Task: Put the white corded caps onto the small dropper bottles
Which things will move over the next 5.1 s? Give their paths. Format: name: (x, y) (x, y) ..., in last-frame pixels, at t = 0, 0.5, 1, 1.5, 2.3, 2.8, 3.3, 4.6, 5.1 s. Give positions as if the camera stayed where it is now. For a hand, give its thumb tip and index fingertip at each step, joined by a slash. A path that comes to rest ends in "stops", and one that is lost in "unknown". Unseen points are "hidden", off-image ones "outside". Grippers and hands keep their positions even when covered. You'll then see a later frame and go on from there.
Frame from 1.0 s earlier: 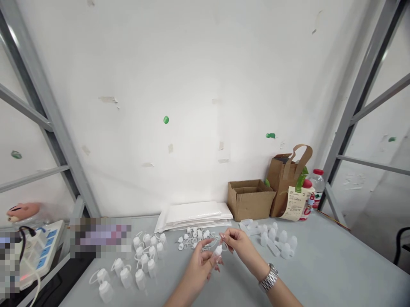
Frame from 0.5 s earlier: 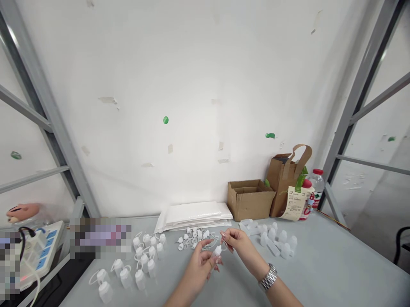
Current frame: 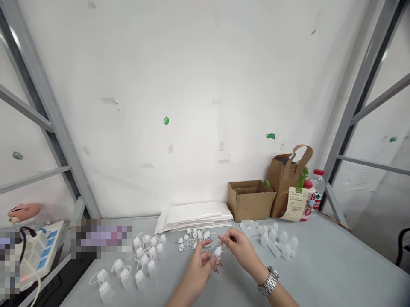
small dropper bottle with white corded cap: (217, 253) (215, 252) (209, 219) (167, 232) stops
small translucent dropper bottle: (244, 228) (244, 228) (244, 228) (244, 228) (244, 228) (239, 229) (210, 247) (212, 246) (213, 247)
left hand: (222, 254)/(213, 243) (220, 252)/(209, 240) (220, 258)/(218, 256) (235, 291)/(229, 291) (201, 244)/(199, 245) (198, 242)/(199, 244) (196, 234)/(195, 237) (190, 232)/(188, 234) (194, 235)/(193, 233)
right hand: (219, 233)/(224, 244) (217, 235)/(222, 247) (207, 211)/(209, 219) (167, 222)/(167, 229) (248, 225)/(245, 226) (245, 232)/(244, 233) (213, 253)/(210, 248) stops

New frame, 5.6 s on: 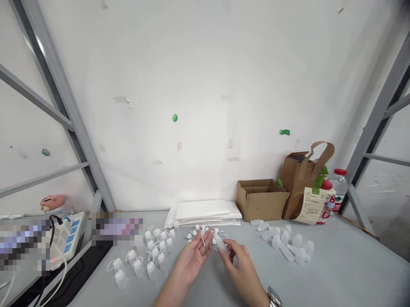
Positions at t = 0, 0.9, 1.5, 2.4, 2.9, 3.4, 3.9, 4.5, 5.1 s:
thin white cap cord: (203, 239) (211, 240) (205, 240) (211, 244) (211, 242) (207, 234) (211, 239) stops
left hand: (202, 232)/(203, 230) (214, 238)/(216, 235) (208, 239)/(204, 227) (210, 251)/(217, 253) (210, 244)/(214, 241) (207, 231)/(211, 230) (212, 236)/(217, 234) (213, 240)/(217, 236) (213, 242)/(221, 236)
right hand: (220, 250)/(220, 243) (218, 253)/(216, 245) (225, 244)/(221, 239) (219, 252)/(214, 247) (222, 251)/(217, 241) (223, 246)/(220, 238) (217, 255)/(214, 246) (217, 255)/(216, 245) (221, 256)/(216, 254)

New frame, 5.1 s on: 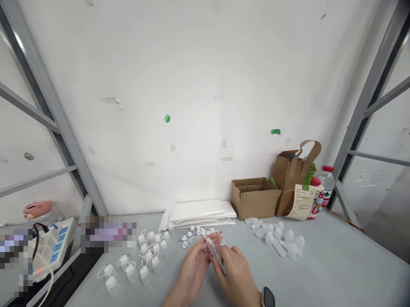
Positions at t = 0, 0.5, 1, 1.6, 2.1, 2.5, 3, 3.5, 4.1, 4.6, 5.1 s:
small translucent dropper bottle: (215, 251) (214, 249) (212, 248) (212, 250) (214, 248) (213, 250) (213, 249) (207, 242) (201, 242) (203, 246) (207, 245)
thin white cap cord: (206, 237) (208, 238) (207, 239) (207, 239) (209, 236) (208, 238) (209, 237) (199, 231) hidden hidden hidden
white nozzle cap: hidden hidden hidden hidden hidden hidden hidden hidden (210, 239) (220, 229) (216, 243)
left hand: (208, 242)/(216, 235) (207, 242)/(215, 234) (206, 243)/(214, 234) (207, 243)/(215, 232) (208, 240)/(216, 235) (207, 240)/(213, 235) (207, 241)/(214, 235) (208, 236)/(208, 234) (197, 232)/(189, 232) (210, 241)/(201, 243) (208, 248)/(208, 246)
right hand: (215, 256)/(211, 254) (212, 255)/(212, 253) (211, 250)/(211, 256) (213, 252)/(212, 259) (217, 250)/(212, 257) (216, 248)/(211, 258) (217, 249)/(213, 258) (224, 230)/(218, 244) (210, 243)/(206, 242) (219, 229)/(218, 230) (216, 244)/(212, 243)

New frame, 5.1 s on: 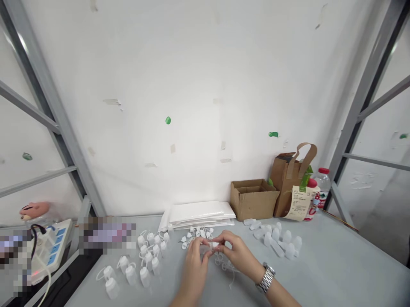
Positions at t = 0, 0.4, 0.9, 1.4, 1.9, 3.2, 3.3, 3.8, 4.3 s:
left hand: (208, 249)/(208, 247) (205, 253)/(209, 252) (210, 252)/(212, 252) (208, 255)/(213, 253) (209, 250)/(206, 232) (205, 256)/(213, 233) (205, 255)/(213, 234) (212, 247)/(212, 239) (217, 250)/(217, 242)
right hand: (215, 245)/(212, 244) (218, 245)/(214, 249) (218, 243)/(219, 251) (219, 248)/(219, 252) (217, 244)/(216, 243) (214, 246)/(221, 257) (213, 242)/(222, 258) (228, 223)/(222, 228) (225, 228)/(221, 231)

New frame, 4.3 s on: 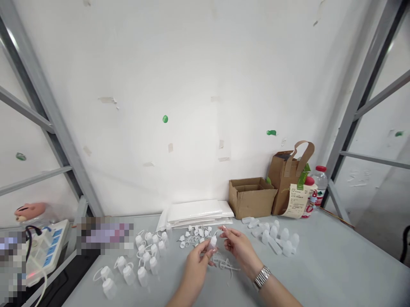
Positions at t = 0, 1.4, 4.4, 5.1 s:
small translucent dropper bottle: (211, 246) (213, 248) (157, 232) (157, 232)
white nozzle cap: (213, 240) (216, 243) (157, 230) (157, 230)
left hand: (215, 249)/(215, 240) (217, 251)/(217, 245) (227, 270)/(229, 254) (206, 246)/(208, 246)
right hand: (223, 227)/(220, 229) (220, 228)/(224, 239) (167, 208)/(170, 208) (279, 244)/(273, 246)

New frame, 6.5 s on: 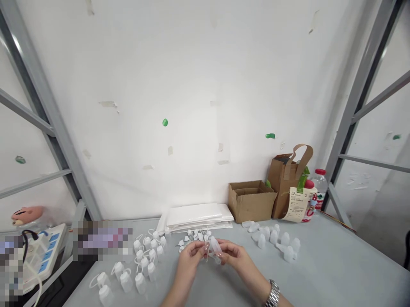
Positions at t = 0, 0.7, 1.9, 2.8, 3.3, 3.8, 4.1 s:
small translucent dropper bottle: (215, 246) (222, 239) (213, 254) (213, 259) (215, 261) (214, 256) (215, 257)
thin white cap cord: (206, 250) (199, 249) (210, 244) (213, 244) (212, 248) (207, 256) (207, 258)
left hand: (209, 244)/(208, 246) (198, 243)/(199, 241) (208, 243)/(213, 243) (210, 247)/(214, 246) (213, 249)/(215, 249) (205, 245)/(211, 242) (207, 247)/(215, 243)
right hand: (217, 254)/(213, 256) (222, 243)/(221, 243) (211, 259)/(210, 256) (211, 262)/(211, 252) (213, 266)/(209, 256) (213, 261)/(212, 264) (214, 262)/(215, 268)

